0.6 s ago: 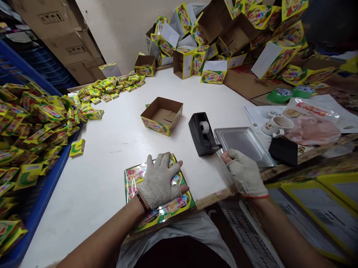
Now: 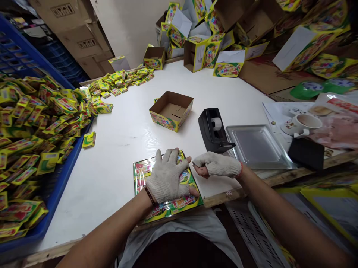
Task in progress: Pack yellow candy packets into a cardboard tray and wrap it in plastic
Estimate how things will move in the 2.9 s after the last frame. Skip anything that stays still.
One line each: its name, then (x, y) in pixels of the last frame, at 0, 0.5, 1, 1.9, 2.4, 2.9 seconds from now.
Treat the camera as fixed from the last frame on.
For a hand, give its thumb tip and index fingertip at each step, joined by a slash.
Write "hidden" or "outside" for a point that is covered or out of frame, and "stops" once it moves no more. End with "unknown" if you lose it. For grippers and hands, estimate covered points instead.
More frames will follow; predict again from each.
plastic-wrapped tray of yellow candy packets: (167, 186) (167, 186) (166, 183) (171, 151) (169, 153) (164, 158)
left hand: (198, 189)/(190, 158) (186, 172)/(190, 158) (170, 215)/(176, 191) (171, 178)/(178, 171) (168, 180)/(174, 172) (166, 181)/(171, 172)
right hand: (197, 173)/(206, 174) (187, 175)/(190, 175) (192, 211)/(183, 179) (226, 149)/(228, 155) (218, 154)/(219, 157) (208, 163)/(214, 168)

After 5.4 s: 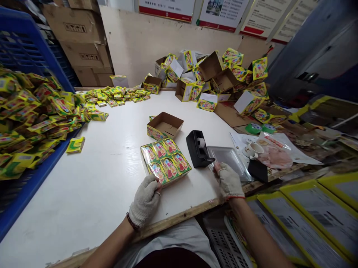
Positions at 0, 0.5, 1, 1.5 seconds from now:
left hand: (157, 184)/(161, 187) (155, 185)/(158, 188) (165, 183)/(163, 186) (160, 183)/(164, 176)
right hand: (212, 163)/(212, 167) (178, 181)/(181, 190) (164, 184)/(169, 192) (182, 199)/(182, 203)

